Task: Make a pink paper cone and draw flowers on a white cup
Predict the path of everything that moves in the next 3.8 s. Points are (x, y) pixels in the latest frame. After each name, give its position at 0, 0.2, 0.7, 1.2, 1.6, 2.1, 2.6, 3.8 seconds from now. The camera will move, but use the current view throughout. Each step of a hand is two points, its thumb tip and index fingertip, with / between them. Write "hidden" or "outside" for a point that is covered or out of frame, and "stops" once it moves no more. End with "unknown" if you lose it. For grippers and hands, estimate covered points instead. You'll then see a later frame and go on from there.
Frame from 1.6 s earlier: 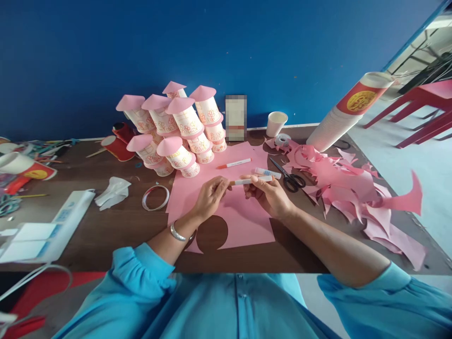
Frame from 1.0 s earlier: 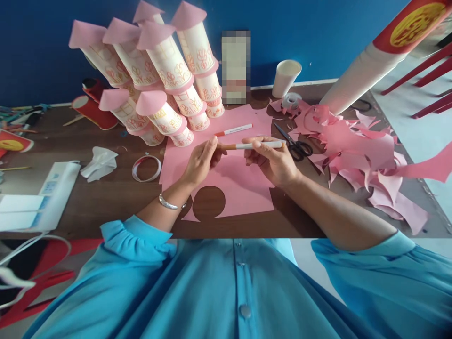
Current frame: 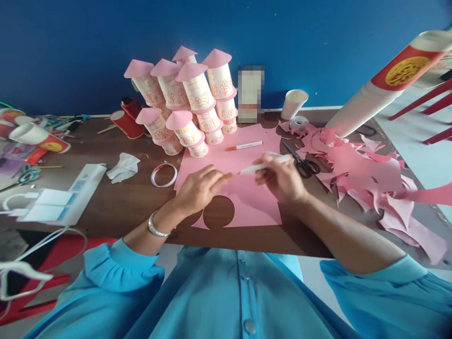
white marker with orange end: (266, 165) (318, 134) (286, 151) stops
orange marker cap: (226, 176) (210, 169) (236, 151) stops
thin white tape ring: (164, 175) (164, 175) (160, 172) (220, 193) (255, 206) (254, 206) (256, 205) (253, 211)
left hand: (222, 180)/(218, 183) (213, 170)/(208, 172) (186, 175)/(191, 172) (209, 207)/(215, 211) (244, 214)/(243, 219) (248, 226)/(257, 227) (257, 221)/(262, 193) (249, 225)/(258, 197)
right hand: (273, 150)/(265, 160) (321, 124)/(305, 134) (284, 146)/(277, 149) (281, 147)/(274, 150) (282, 148)/(274, 151) (287, 143)/(283, 150) (288, 145)/(281, 150) (283, 146)/(278, 152)

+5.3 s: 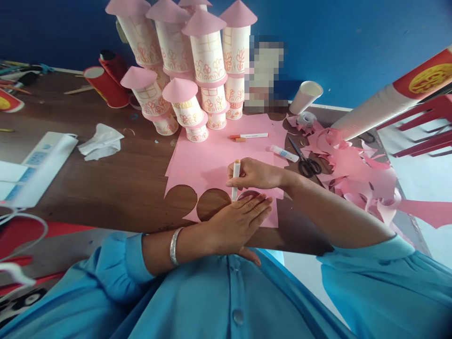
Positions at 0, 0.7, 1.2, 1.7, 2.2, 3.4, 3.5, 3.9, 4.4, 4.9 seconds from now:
white marker with orange end: (235, 181) (251, 169) (279, 177) (295, 199) (284, 249) (278, 235) (278, 235) (277, 236) (240, 272) (223, 227)
left hand: (264, 263)/(272, 208) (261, 260)/(271, 210) (258, 265)/(273, 209) (261, 260)/(275, 207) (263, 261)/(272, 210) (252, 219)/(273, 204) (243, 207)/(270, 197) (241, 203)/(269, 203) (239, 202)/(262, 201) (239, 205)/(262, 201)
right hand: (226, 185)/(236, 187) (239, 174)/(249, 176) (266, 178)/(274, 181) (283, 194)/(285, 202) (275, 235)/(276, 243) (276, 236)/(264, 230) (275, 236)/(265, 229) (273, 239)/(265, 229) (224, 284)/(231, 261) (221, 228)/(222, 222)

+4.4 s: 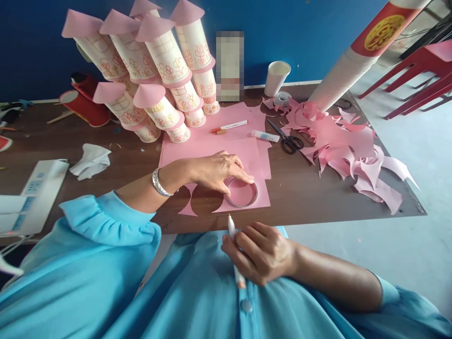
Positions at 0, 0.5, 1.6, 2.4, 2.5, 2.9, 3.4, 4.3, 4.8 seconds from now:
white marker with orange end: (236, 250) (216, 215) (271, 220) (266, 193) (263, 186) (259, 186) (259, 189) (259, 187) (272, 175)
thin white tape ring: (242, 192) (242, 192) (242, 192) (242, 192) (243, 192) (244, 193) (242, 192) (243, 193) (246, 183)
left hand: (230, 190)/(251, 185) (230, 193)/(251, 185) (230, 189)/(251, 185) (232, 188)/(252, 183) (231, 188)/(249, 184) (236, 201)/(252, 183) (240, 220)/(252, 206) (228, 223)/(237, 217) (201, 202)/(203, 196)
right hand: (222, 262)/(227, 242) (214, 216)/(215, 211) (257, 216)/(257, 217) (252, 205)/(254, 192) (244, 204)/(253, 187) (240, 203)/(251, 186) (252, 200)/(251, 190) (244, 204)/(251, 187) (242, 202)/(257, 179)

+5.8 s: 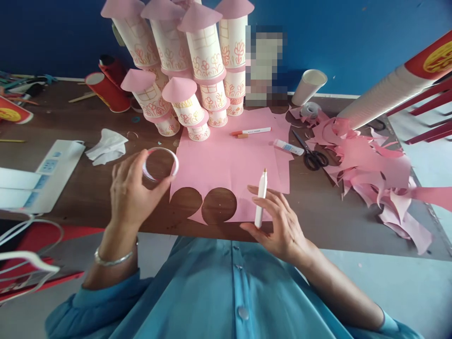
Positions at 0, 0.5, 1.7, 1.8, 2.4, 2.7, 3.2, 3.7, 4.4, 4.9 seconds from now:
white marker with orange end: (261, 199) (293, 191) (279, 203) (275, 205) (267, 206) (267, 205) (268, 208) (286, 203) (286, 157) (291, 149)
left hand: (172, 174)/(152, 148) (161, 174)/(150, 151) (229, 204)/(239, 193) (229, 204)/(240, 193) (230, 205)/(239, 194) (230, 205)/(239, 193) (229, 205)/(238, 193) (229, 205)/(238, 193) (159, 166)/(160, 156) (235, 160)/(234, 163)
right hand: (243, 222)/(250, 197) (274, 210)/(280, 188) (262, 200)/(264, 202) (258, 203)/(260, 205) (253, 203)/(254, 206) (253, 203)/(253, 206) (254, 206)/(255, 209) (267, 201)/(269, 207) (278, 155)/(273, 151) (284, 154)/(275, 149)

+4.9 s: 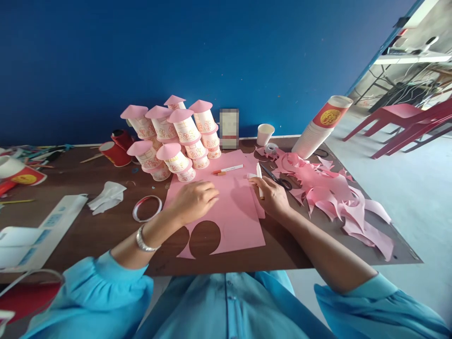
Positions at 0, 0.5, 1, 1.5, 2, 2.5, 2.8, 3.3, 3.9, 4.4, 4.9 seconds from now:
white marker with orange end: (260, 181) (266, 170) (266, 174) (258, 180) (267, 173) (266, 170) (269, 169) (259, 174) (258, 175) (244, 184) (244, 186)
orange marker cap: (221, 174) (221, 174) hidden hidden hidden hidden hidden hidden hidden (228, 179) (228, 180)
white and blue glue stick: (252, 176) (252, 170) (251, 175) (239, 184) (250, 176) (254, 169) (254, 171) (250, 176) (254, 173) (258, 171) (258, 171)
left hand: (215, 195)/(216, 198) (232, 190)/(234, 193) (235, 186)/(232, 174) (236, 185)/(233, 183) (231, 185)/(230, 172) (230, 188)/(233, 180) (230, 189)/(232, 182) (228, 188)/(230, 188) (222, 175)/(222, 177) (228, 180)/(225, 180) (229, 181)/(227, 181)
right hand: (255, 185)/(248, 182) (262, 182)/(252, 171) (258, 182)/(251, 176) (248, 188)/(245, 179) (262, 181)/(256, 179) (258, 184)/(252, 170) (261, 180)/(255, 171) (259, 181)/(256, 170) (258, 182)/(257, 177) (250, 187)/(246, 182) (250, 188)/(245, 184)

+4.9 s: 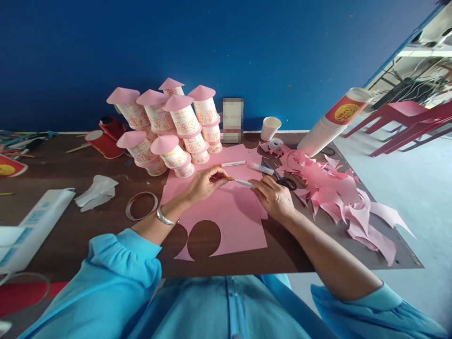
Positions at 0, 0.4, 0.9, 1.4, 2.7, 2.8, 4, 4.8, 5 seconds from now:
white marker with orange end: (246, 184) (244, 191) (251, 182) (267, 186) stops
orange marker cap: (230, 178) (231, 188) (240, 179) (251, 177) stops
black scissors: (282, 179) (282, 179) (282, 179) (282, 179) (282, 179) (282, 181) (244, 242) (265, 286) (305, 254)
pink paper sheet with round cutouts: (219, 209) (219, 209) (219, 209) (219, 209) (219, 209) (219, 209) (203, 215) (224, 218) (230, 219)
left hand: (231, 180)/(229, 179) (233, 188)/(233, 188) (227, 190)/(232, 179) (205, 210)/(208, 197) (212, 240)/(219, 242) (210, 239)/(217, 243) (209, 246)/(210, 247) (249, 229)/(244, 243) (252, 243)/(230, 253)
right hand: (253, 187)/(248, 182) (249, 194)/(244, 188) (256, 185)/(252, 183) (252, 211)/(252, 206) (290, 185)/(285, 181) (294, 186)/(289, 179) (261, 241)/(244, 233) (280, 275)/(269, 275) (291, 257)/(292, 245)

